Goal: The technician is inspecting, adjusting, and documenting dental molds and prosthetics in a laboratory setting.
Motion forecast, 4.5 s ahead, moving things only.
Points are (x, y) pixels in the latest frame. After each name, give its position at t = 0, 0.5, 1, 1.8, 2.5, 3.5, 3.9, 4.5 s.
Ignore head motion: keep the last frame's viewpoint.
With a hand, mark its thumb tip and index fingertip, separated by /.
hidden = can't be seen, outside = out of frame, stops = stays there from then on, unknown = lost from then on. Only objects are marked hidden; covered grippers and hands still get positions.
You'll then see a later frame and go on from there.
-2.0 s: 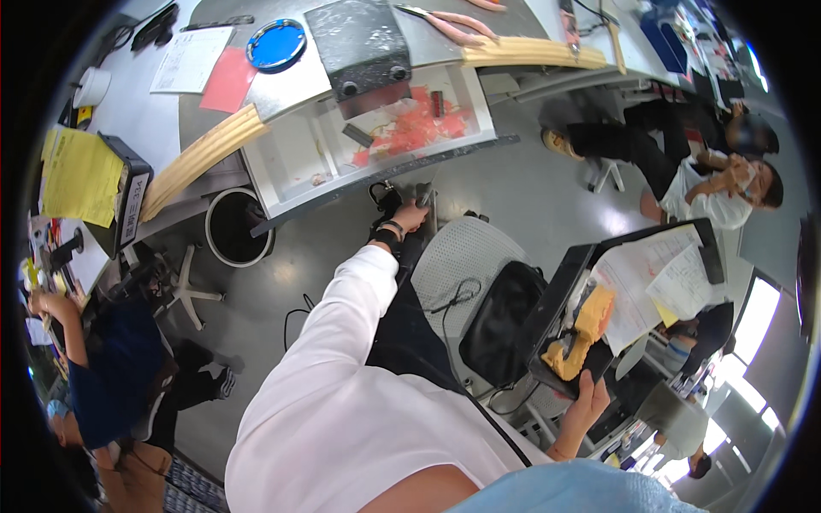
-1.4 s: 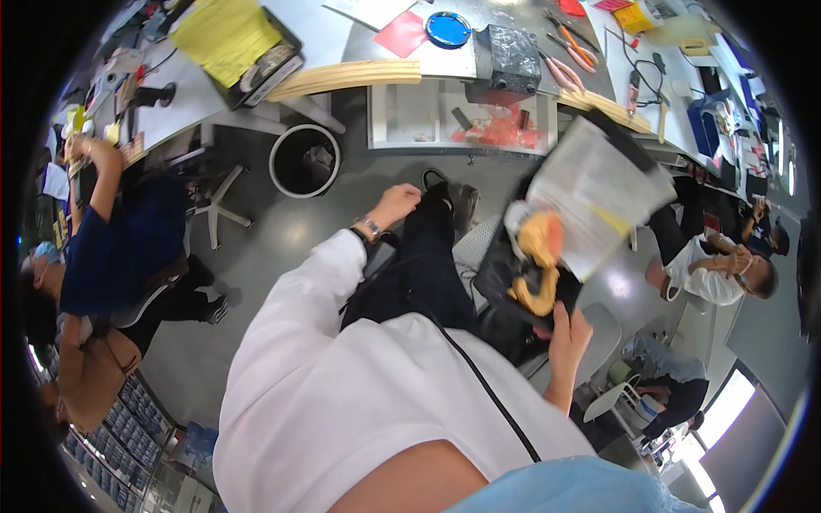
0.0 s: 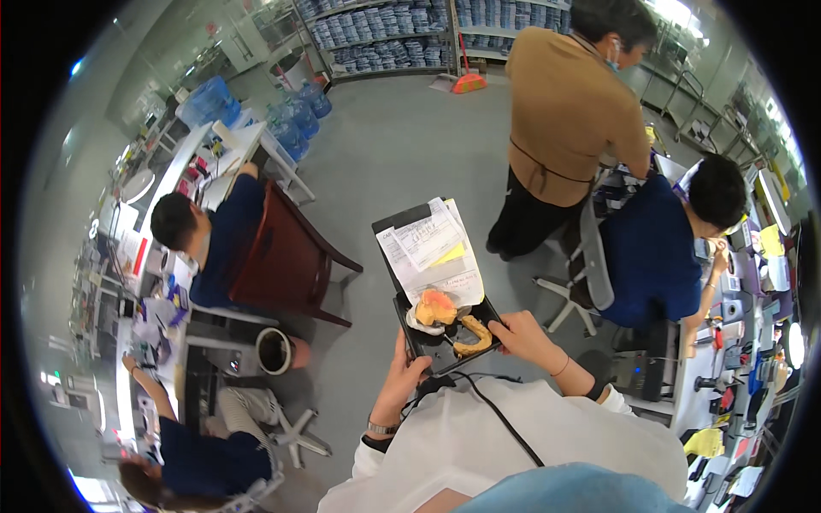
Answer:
black tray with white papers and orange dental molds: (439, 295) (382, 125) (416, 54) (562, 106) (552, 130) (558, 112) (558, 112) hidden
left hand: (428, 359)/(406, 324) (378, 176)/(364, 161) (406, 85)/(397, 79) (486, 66)/(488, 72) (528, 72)/(529, 76) (534, 96)/(537, 101) (457, 131)/(463, 140) (458, 303)/(468, 313)
right hand: (492, 326)/(500, 341) (411, 157)/(422, 175) (416, 82)/(422, 90) (562, 128)/(560, 132) (556, 151)/(554, 156) (506, 91)/(508, 96) (438, 136)/(443, 143) (371, 337)/(376, 344)

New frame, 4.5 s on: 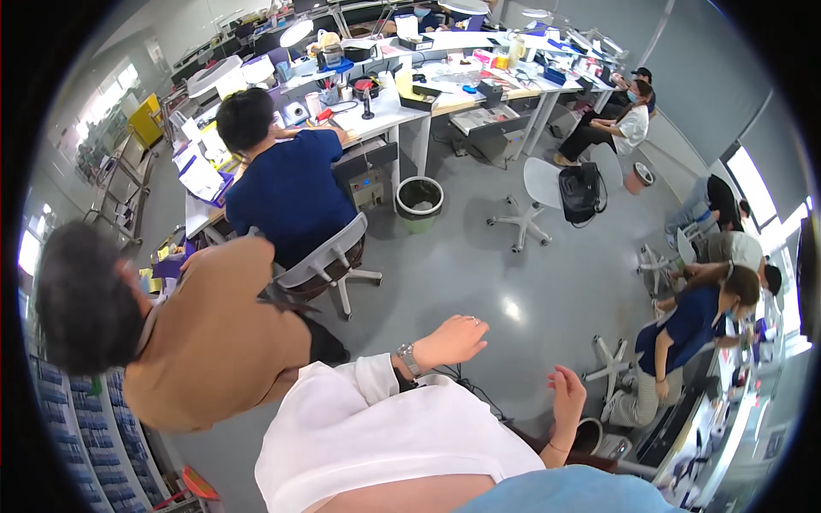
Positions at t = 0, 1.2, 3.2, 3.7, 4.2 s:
white plaster dental model: hidden (426, 101) (439, 70) (431, 91) (435, 89)
left hand: (482, 342)/(482, 329) (427, 105)/(425, 103) (429, 66)/(437, 66) (421, 86)/(434, 87) (426, 89)/(431, 90)
right hand: (558, 373)/(555, 367) (542, 114)/(541, 117) (439, 64)/(431, 62) (429, 84)/(426, 86) (431, 85)/(431, 88)

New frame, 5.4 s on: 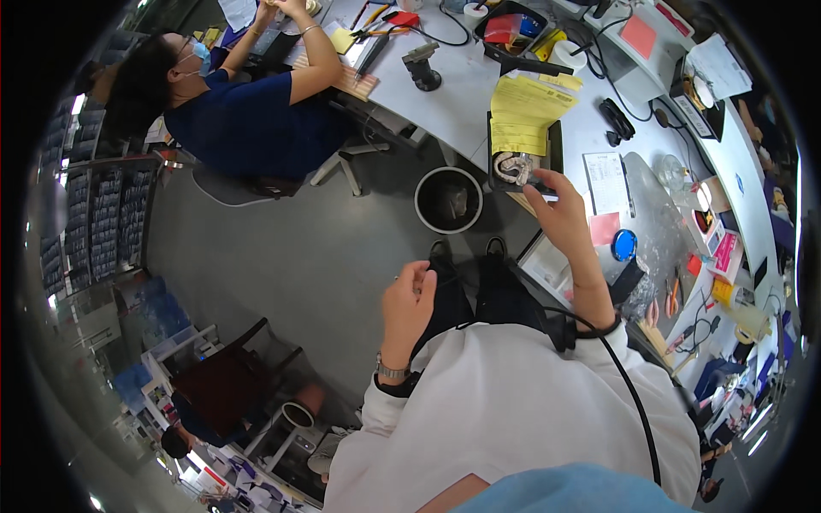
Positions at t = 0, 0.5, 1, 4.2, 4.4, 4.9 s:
black tray with yellow papers: (526, 131) (526, 131) hidden (316, 245) (162, 298) (97, 303)
left hand: (432, 271)/(426, 264) (297, 344)/(305, 330) (192, 348)/(198, 342) (324, 276)/(315, 263) (200, 324)/(193, 317) (128, 330)/(123, 328)
right hand: (528, 187)/(540, 167) outside unknown

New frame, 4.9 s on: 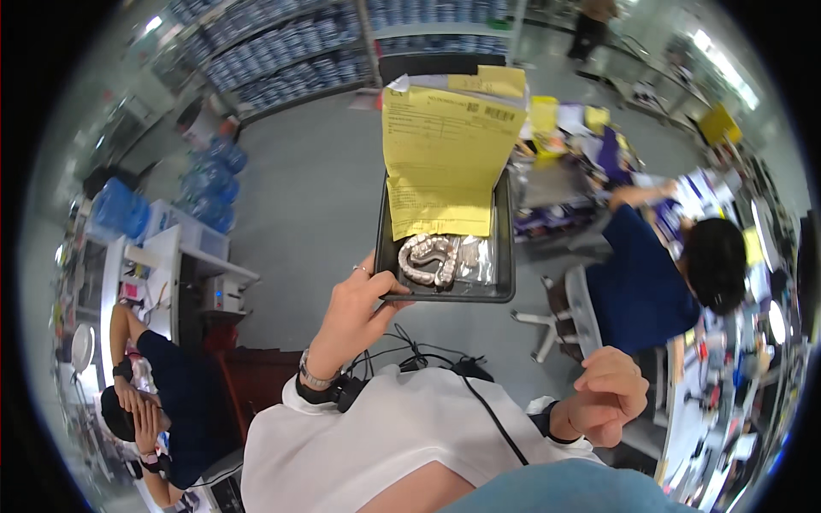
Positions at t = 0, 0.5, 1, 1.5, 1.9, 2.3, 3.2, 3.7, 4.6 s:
black tray with yellow papers: (446, 190) (344, 67) (356, 23) outside outside outside outside stops
left hand: (398, 307)/(398, 294) (335, 114)/(329, 108) (350, 42)/(344, 41) (405, 6)/(401, 7) outside outside outside outside outside
right hand: (617, 438)/(592, 382) (491, 80)/(488, 89) (454, 18)/(455, 24) (501, 20)/(502, 24) outside outside outside outside outside

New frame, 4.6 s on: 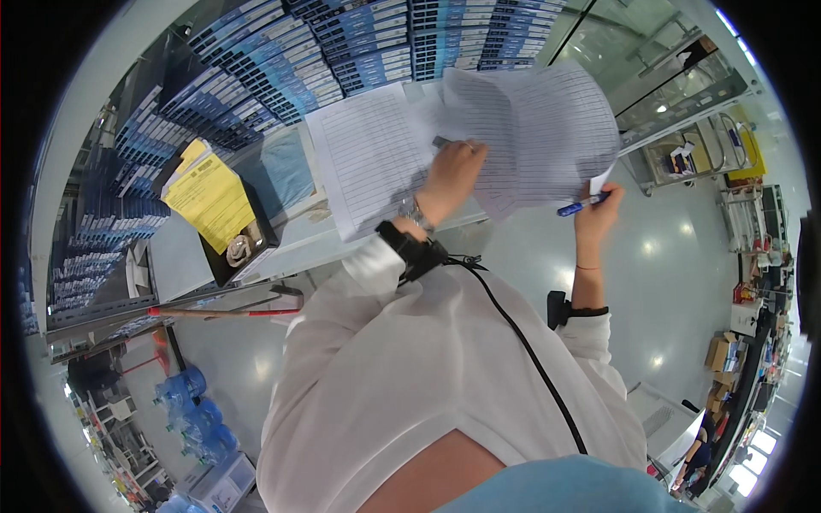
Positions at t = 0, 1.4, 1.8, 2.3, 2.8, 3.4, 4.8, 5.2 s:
blue pen: (584, 204) (572, 175) (398, 82) (367, 100) (370, 100) (380, 97) stops
white printed log sheet: (536, 137) (505, 129) (503, 122) stops
small red and gray bar: (444, 142) (281, 187) stops
left hand: (478, 162)/(483, 152) (342, 170)/(327, 151) (370, 180)/(347, 157) (372, 173)/(347, 153) (370, 169)/(348, 156) (370, 171)/(349, 156) (365, 167)/(353, 146) (365, 168)/(352, 147)
right hand: (586, 184)/(603, 189) (554, 136)/(551, 136) (352, 103)/(363, 102) (343, 116)/(354, 118) (351, 117)/(362, 117) (363, 100)/(372, 104) (359, 108)/(370, 109) (357, 109)/(367, 110)

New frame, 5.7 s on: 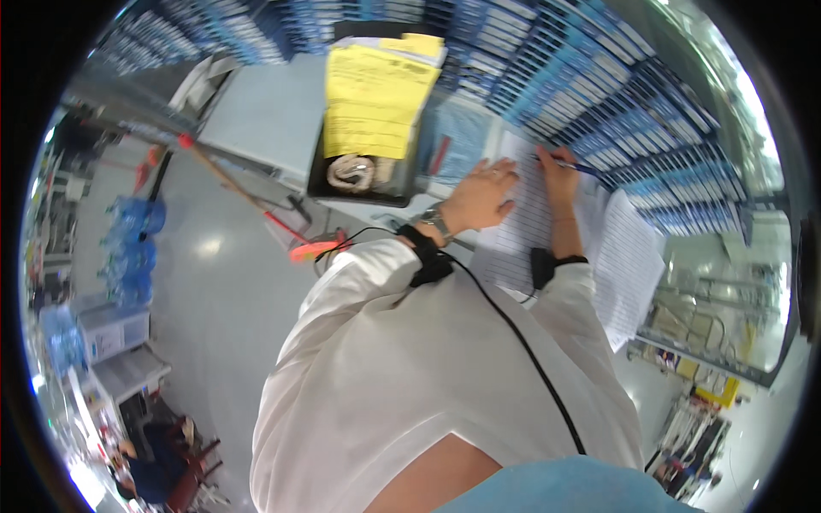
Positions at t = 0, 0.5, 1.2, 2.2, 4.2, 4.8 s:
black tray with yellow papers: (372, 122) (372, 122) (372, 122) (372, 122) (372, 122) (273, 107)
blue pen: (570, 164) (568, 164) (569, 165) (577, 167) (540, 193) (475, 205)
left hand: (510, 204)/(516, 180) (509, 203)/(514, 180) (510, 203)/(515, 179) (508, 203)/(514, 178) (383, 157)/(371, 132) (243, 153)/(235, 158)
right hand: (538, 147)/(546, 159) (535, 148)/(542, 162) (539, 152)/(546, 164) (565, 153)/(569, 166) (514, 176)/(519, 173) (455, 198)/(469, 173)

